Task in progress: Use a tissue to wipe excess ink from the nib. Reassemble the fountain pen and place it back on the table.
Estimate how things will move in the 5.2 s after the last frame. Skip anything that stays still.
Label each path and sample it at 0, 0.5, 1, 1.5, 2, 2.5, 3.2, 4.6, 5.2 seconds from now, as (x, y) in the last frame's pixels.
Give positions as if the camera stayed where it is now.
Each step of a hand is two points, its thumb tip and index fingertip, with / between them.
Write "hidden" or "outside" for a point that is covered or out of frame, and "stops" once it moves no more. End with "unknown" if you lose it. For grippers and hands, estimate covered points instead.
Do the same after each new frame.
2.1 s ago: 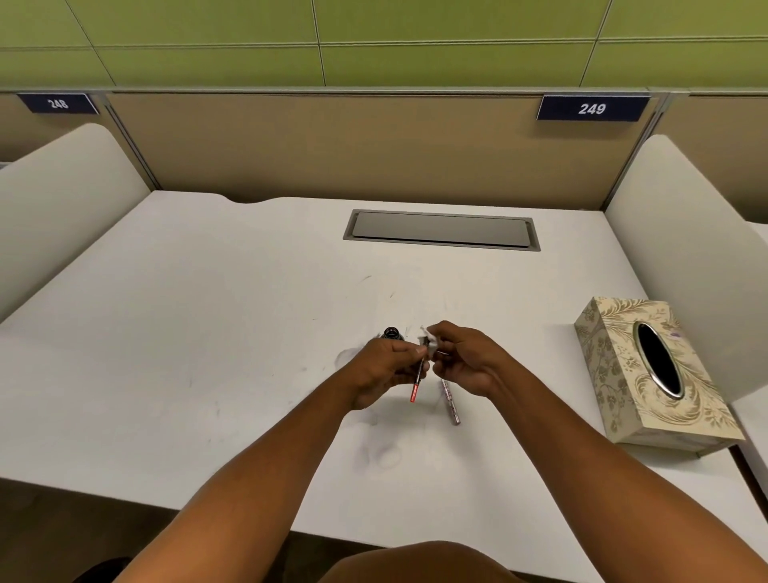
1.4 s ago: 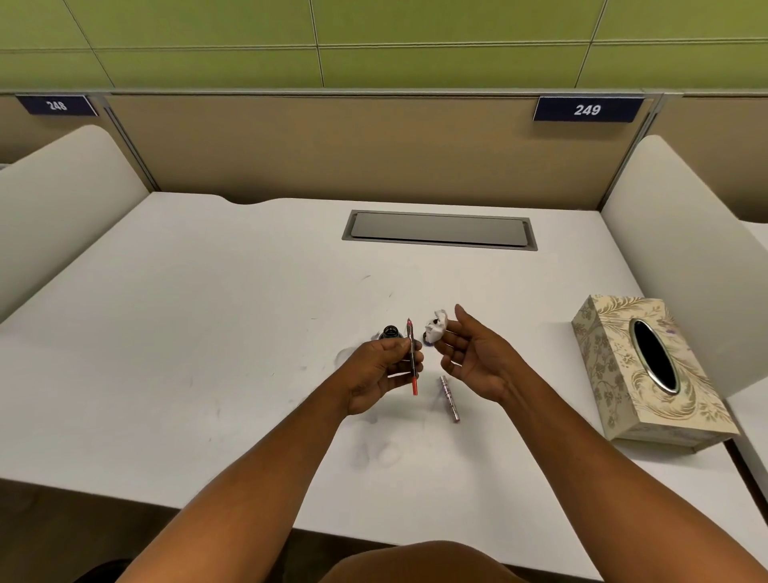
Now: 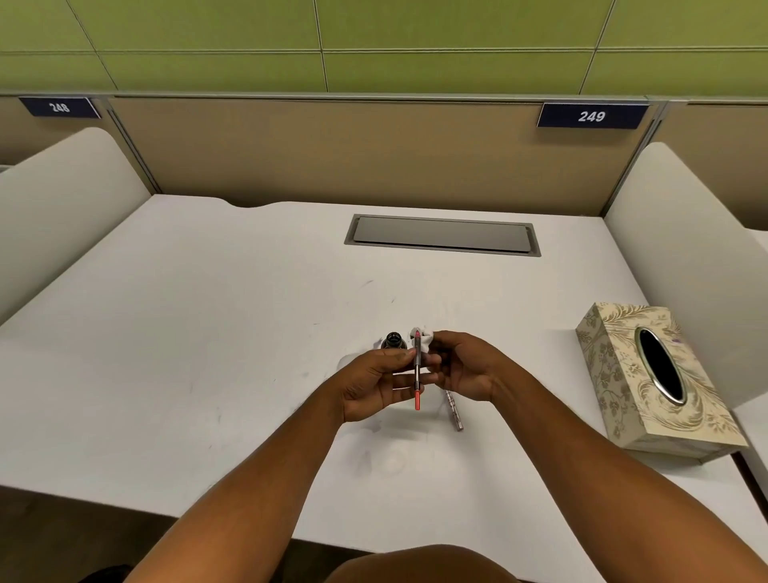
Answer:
crumpled ink-stained white tissue: (422, 339) (414, 337) (403, 328) (393, 320) (404, 320) (407, 324) (408, 329) stops
fountain pen nib section with red converter: (418, 362) (408, 354) (413, 345) (410, 329) (420, 327) (422, 330) (418, 331) (421, 335) (425, 335)
silver fountain pen barrel: (455, 410) (455, 410) (451, 396) (451, 367) (452, 363) (449, 358) stops
left hand: (417, 352)/(433, 349) (405, 346)/(422, 344) (408, 337)/(418, 334) (403, 322)/(411, 320) (420, 328)/(425, 323) (424, 331)/(430, 330) (423, 336)/(430, 336) (426, 340)/(431, 338) (427, 341)/(432, 339)
right hand: (420, 341)/(413, 344) (455, 366)/(458, 382) (456, 404)/(464, 407) (458, 381)/(463, 385) (457, 374)/(462, 378) (454, 372)/(459, 377) (451, 368)/(452, 369) (447, 366)/(449, 356) (458, 365)/(453, 363)

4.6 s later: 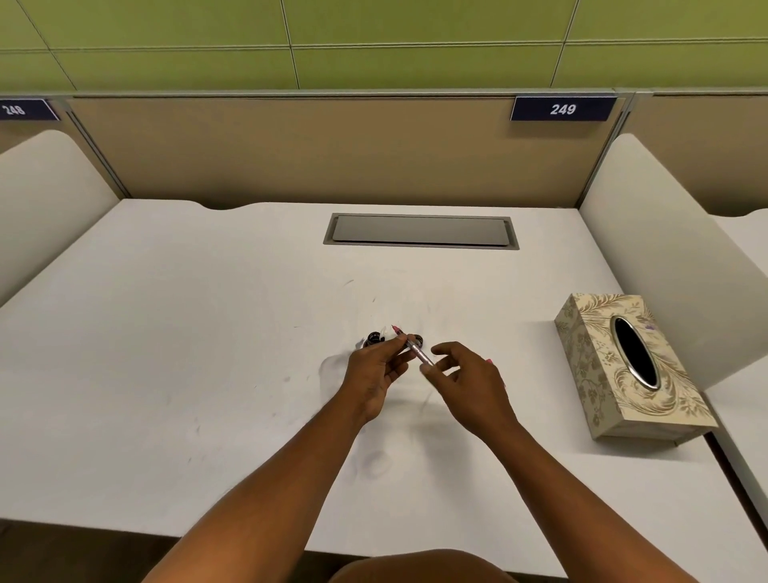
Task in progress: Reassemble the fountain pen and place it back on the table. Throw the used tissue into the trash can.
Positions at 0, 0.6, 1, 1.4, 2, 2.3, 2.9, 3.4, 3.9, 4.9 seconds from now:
crumpled ink-stained white tissue: (389, 333) (392, 331) (393, 330) (395, 327) (394, 324) (400, 323) (404, 331) (407, 346) (406, 345) (417, 355)
fountain pen nib section with red converter: (401, 334) (404, 334) (405, 332) (407, 328) (405, 327) (410, 328) (416, 333) (448, 360) (451, 369) hidden
silver fountain pen barrel: (424, 357) (426, 356) (425, 354) (424, 351) (420, 351) (427, 363) (432, 368) (449, 391) (452, 400) (448, 407)
left hand: (406, 339)/(411, 337) (408, 339)/(413, 337) (408, 336)/(412, 332) (408, 333)/(411, 328) (410, 335)/(415, 332) (412, 335)/(420, 333) (415, 340)/(424, 338) (416, 358)/(422, 356) (412, 357)/(420, 357) (422, 370)/(431, 371)
right hand: (427, 364)/(430, 354) (438, 362)/(433, 360) (437, 360)/(434, 362) (431, 358)/(430, 362) (429, 357)/(427, 374) (434, 358)/(420, 370) (435, 362)/(424, 372) (445, 390)/(451, 402) (450, 397)/(457, 404) (428, 350)/(424, 366)

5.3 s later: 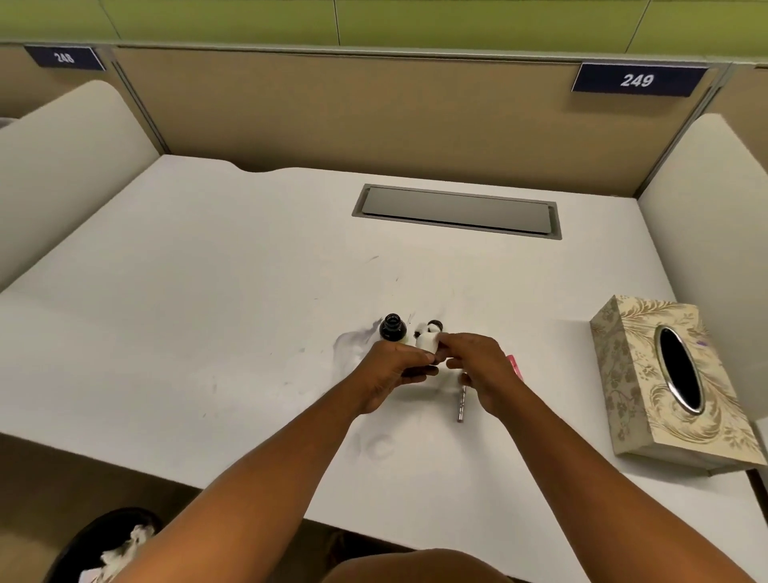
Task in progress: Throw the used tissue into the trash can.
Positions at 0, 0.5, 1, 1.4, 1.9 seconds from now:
crumpled ink-stained white tissue: (428, 340) (399, 338) (284, 358) (134, 418) outside
left hand: (432, 358)/(437, 359) (395, 357)/(405, 356) (250, 384)/(261, 380) (96, 452)/(108, 443) outside
right hand: (439, 336)/(435, 350) (408, 333)/(409, 343) (290, 355)/(296, 367) (137, 414)/(153, 422) outside

